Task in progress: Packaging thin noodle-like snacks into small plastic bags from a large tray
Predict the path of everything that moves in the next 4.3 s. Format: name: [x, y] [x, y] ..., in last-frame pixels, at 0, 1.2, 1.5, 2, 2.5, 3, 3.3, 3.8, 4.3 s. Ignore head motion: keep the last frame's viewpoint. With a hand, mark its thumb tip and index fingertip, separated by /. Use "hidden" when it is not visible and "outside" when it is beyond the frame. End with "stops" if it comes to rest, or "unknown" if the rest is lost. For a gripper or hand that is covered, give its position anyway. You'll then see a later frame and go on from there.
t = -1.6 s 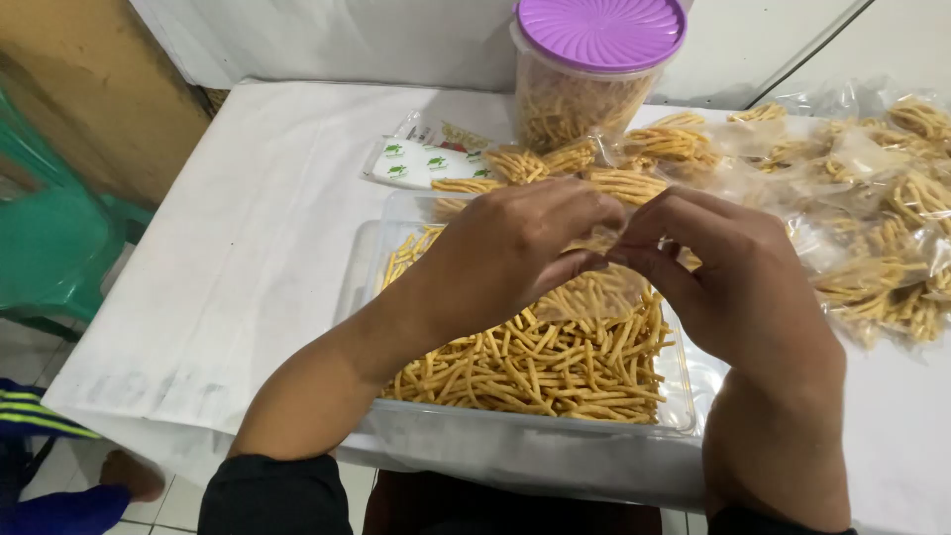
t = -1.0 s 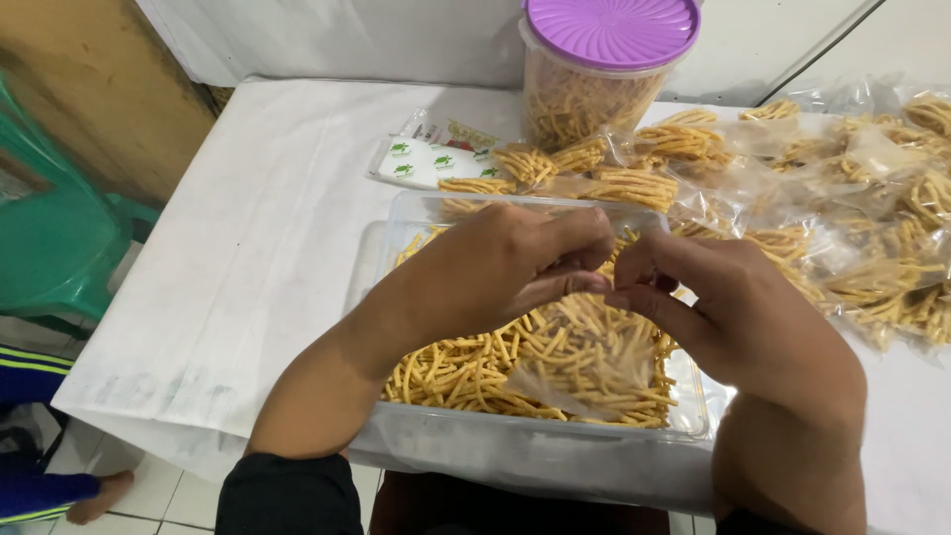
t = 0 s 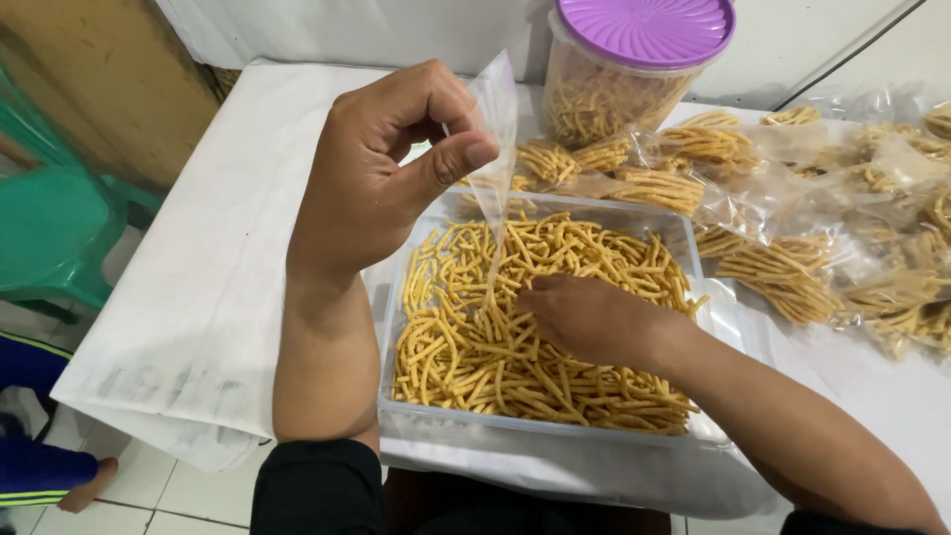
small clear plastic bag: [493, 163] [481, 145] [483, 137] [489, 138] [480, 123] [483, 128] stops
left hand: [492, 140]/[465, 157] [471, 126]/[443, 147] [470, 119]/[440, 143] [474, 115]/[441, 142] [459, 111]/[431, 135] [467, 112]/[438, 136] stops
right hand: [532, 319]/[514, 309] [495, 283]/[504, 286] [503, 353]/[516, 338] [499, 272]/[497, 287] [498, 352]/[515, 347] [497, 355]/[518, 348] [517, 355]/[518, 360] [494, 367]/[504, 361] [521, 365]/[510, 359]

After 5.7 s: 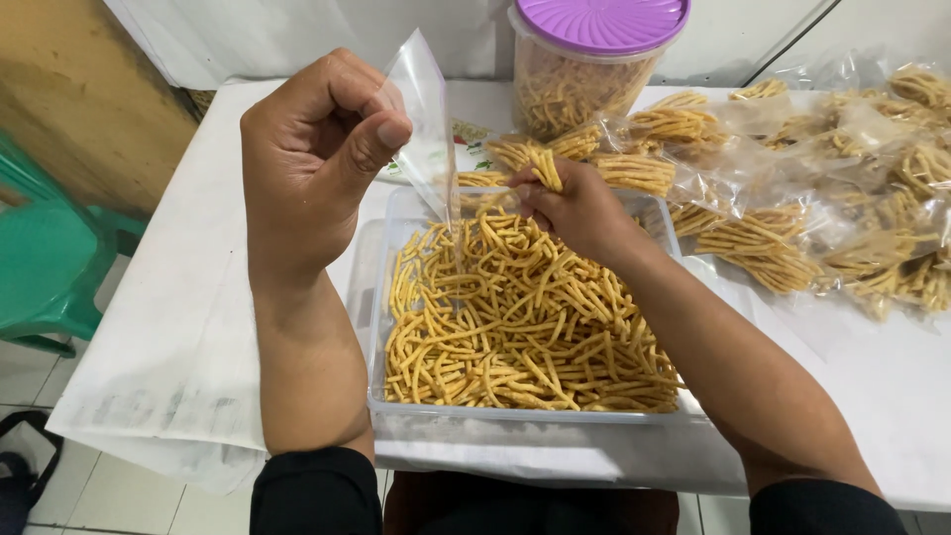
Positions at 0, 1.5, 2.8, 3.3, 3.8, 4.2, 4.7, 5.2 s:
small clear plastic bag: [426, 137] [428, 135] [432, 138] [445, 144] [467, 141] [496, 119] [562, 225] [667, 223]
large bunch of yellow snack sticks: [545, 169] [522, 293] [521, 326] [524, 311] [461, 323] [496, 244] [699, 131] [824, 146]
left hand: [404, 118]/[386, 142] [409, 116]/[387, 143] [411, 117]/[389, 143] [416, 117]/[395, 143] [437, 120]/[411, 140] [455, 121]/[431, 132] [552, 181]/[528, 184] [640, 269]/[618, 253]
right hand: [523, 185]/[511, 192] [531, 311]/[523, 285] [544, 332]/[555, 325] [537, 330]/[549, 317] [463, 332]/[492, 341] [489, 276]/[481, 269] [694, 95]/[682, 104] [810, 126]/[788, 123]

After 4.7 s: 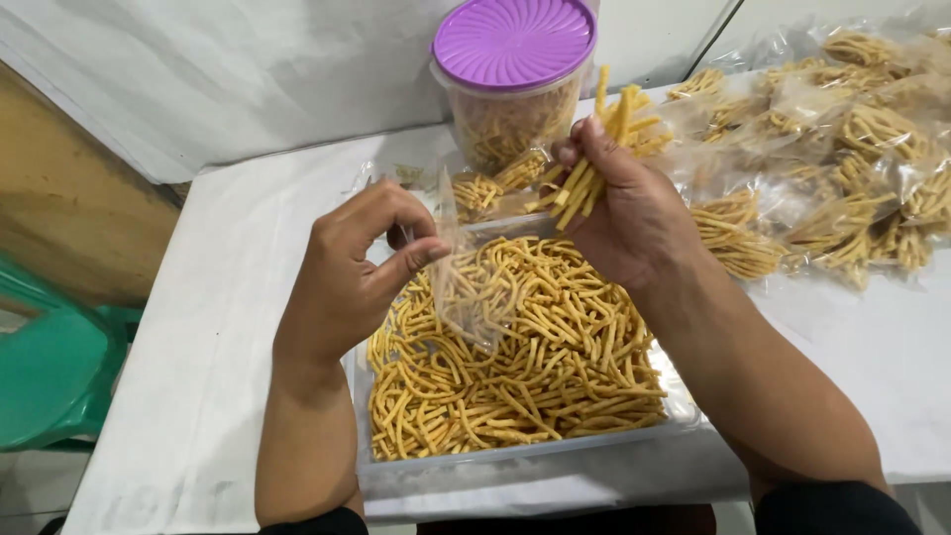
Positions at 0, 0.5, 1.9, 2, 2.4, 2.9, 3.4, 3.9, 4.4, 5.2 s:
small clear plastic bag: [470, 279] [570, 258] [517, 289] [518, 290] [528, 290] [548, 295] [536, 291] [519, 304] [515, 301] [506, 312]
large bunch of yellow snack sticks: [602, 156] [683, 168] [594, 196] [592, 196] [582, 202] [570, 208] [568, 210] [553, 227] [527, 278] [511, 336]
left hand: [449, 242]/[431, 247] [567, 300]/[540, 290] [533, 261]/[535, 253] [531, 261]/[533, 251] [533, 261]/[533, 257] [553, 300]/[547, 291] [546, 273]/[552, 248] [515, 269]/[515, 272] [512, 262]/[511, 265] [493, 339]/[495, 203]
right hand: [589, 125]/[579, 135] [659, 156]/[651, 150] [550, 193]/[510, 190] [541, 195]/[527, 205] [546, 196]/[498, 192] [536, 203]/[495, 207] [538, 208]/[509, 185] [531, 216]/[485, 207] [539, 221]/[514, 218] [504, 268]/[507, 256]

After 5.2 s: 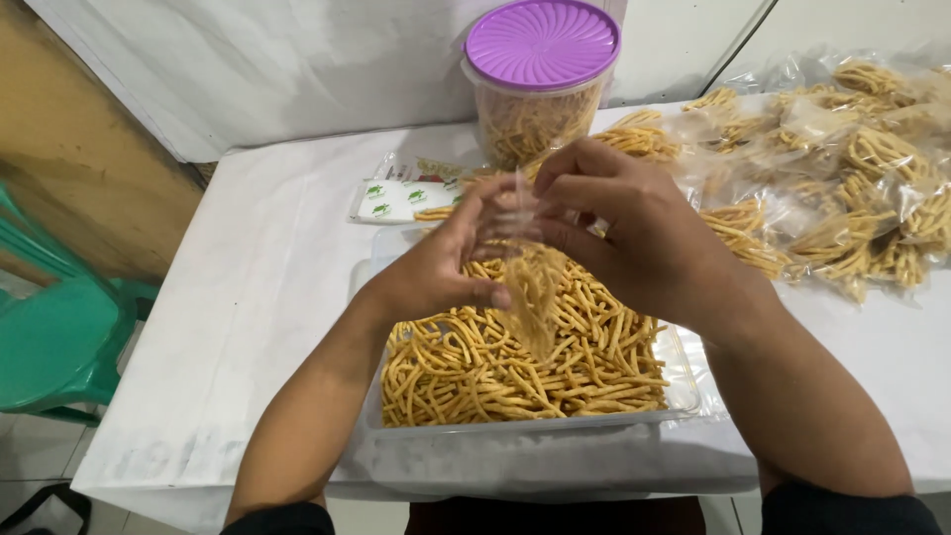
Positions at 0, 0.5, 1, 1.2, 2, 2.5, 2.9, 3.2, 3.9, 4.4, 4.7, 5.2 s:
small clear plastic bag: [528, 275] [456, 216] [436, 220] [431, 218] [431, 219] [426, 216] [324, 204] [382, 208] [405, 211] [435, 232] [473, 245] [474, 255]
large bunch of yellow snack sticks: [530, 297] [456, 255] [440, 254] [435, 249] [435, 250] [427, 247] [363, 228] [390, 233] [411, 241] [435, 257] [465, 264] hidden
small bunch of yellow snack sticks: hidden hidden hidden hidden hidden hidden hidden hidden hidden [518, 213] [571, 133] [476, 209]
left hand: [515, 298]/[522, 180] [467, 269]/[472, 249] [448, 266]/[445, 248] [445, 258]/[442, 245] [444, 261]/[441, 244] [437, 257]/[431, 239] [376, 227]/[370, 214] [409, 239]/[402, 223] [426, 248]/[421, 234] [457, 269]/[453, 247] [470, 293]/[476, 272] [470, 299]/[477, 275]
right hand: [530, 232]/[534, 222] [574, 295]/[594, 294] [548, 319]/[550, 304] [525, 322]/[515, 315] [536, 268]/[517, 256] [489, 287]/[487, 273] [452, 250]/[449, 255] [497, 289]/[489, 272] [489, 286]/[490, 271] [511, 209]/[523, 225] [571, 129]/[559, 140] [482, 194]/[485, 211]

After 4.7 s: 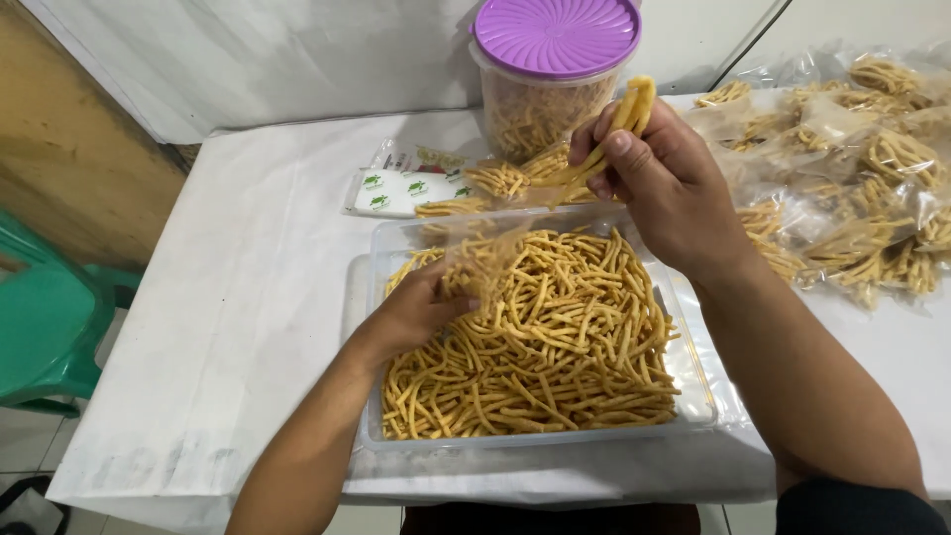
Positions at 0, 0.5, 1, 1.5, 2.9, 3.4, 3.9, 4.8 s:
small clear plastic bag: [487, 250] [487, 260] [481, 255] [470, 256] [481, 262] [509, 257] [496, 269] [473, 284]
small bunch of yellow snack sticks: [612, 137] [503, 220] [517, 139] hidden hidden hidden hidden hidden
yellow snack stick: hidden hidden hidden hidden hidden [591, 154] [501, 257] hidden
left hand: [484, 303]/[488, 277] [482, 307]/[489, 280] [484, 305]/[485, 272] [486, 305]/[486, 271] [485, 315]/[489, 279] [486, 313]/[485, 304] [485, 318]/[495, 284] [485, 319]/[494, 290]
right hand: [613, 133]/[598, 144] [511, 203]/[514, 222] [516, 168]/[481, 167] [511, 219]/[509, 186] [533, 222]/[518, 213] [601, 137]/[624, 118] [522, 236]/[525, 224] [465, 299]/[456, 283]

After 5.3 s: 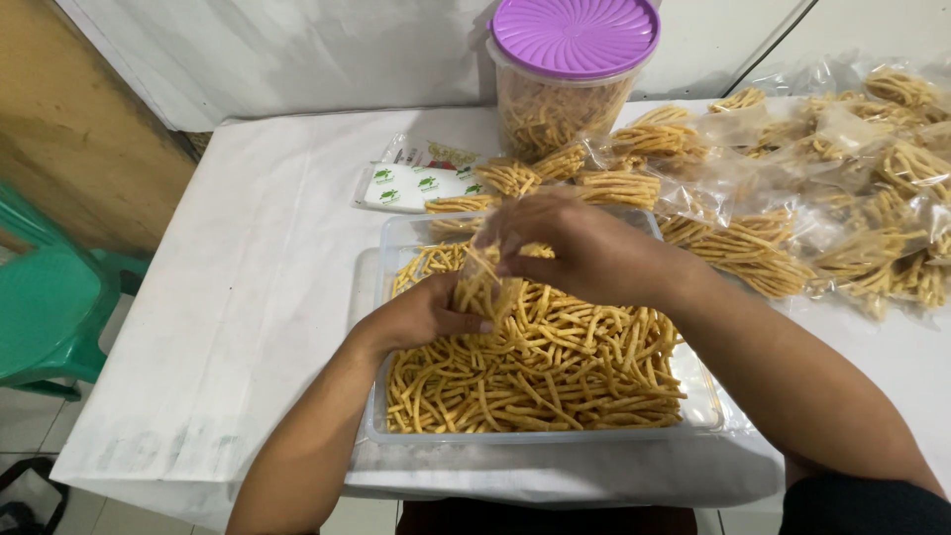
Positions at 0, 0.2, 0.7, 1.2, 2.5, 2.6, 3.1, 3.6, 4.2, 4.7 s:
small clear plastic bag: [489, 276] [470, 247] [444, 212] [411, 197] [515, 266] [516, 266] [492, 279] [491, 281] [368, 275] [189, 334]
left hand: [491, 329]/[503, 296] [485, 294]/[484, 263] [470, 266]/[462, 241] [441, 235]/[434, 213] [497, 314]/[507, 299] [497, 316]/[506, 298] [494, 315]/[501, 305] [489, 317]/[498, 309] [386, 313]/[388, 284] [254, 338]/[249, 293]
right hand: [495, 261]/[496, 268] [560, 163]/[563, 156] [525, 268]/[525, 257] [522, 254]/[510, 238] [571, 230]/[569, 224] [572, 224]/[566, 213] [473, 267]/[496, 254] [477, 258]/[480, 268] [361, 402]/[386, 366] unknown

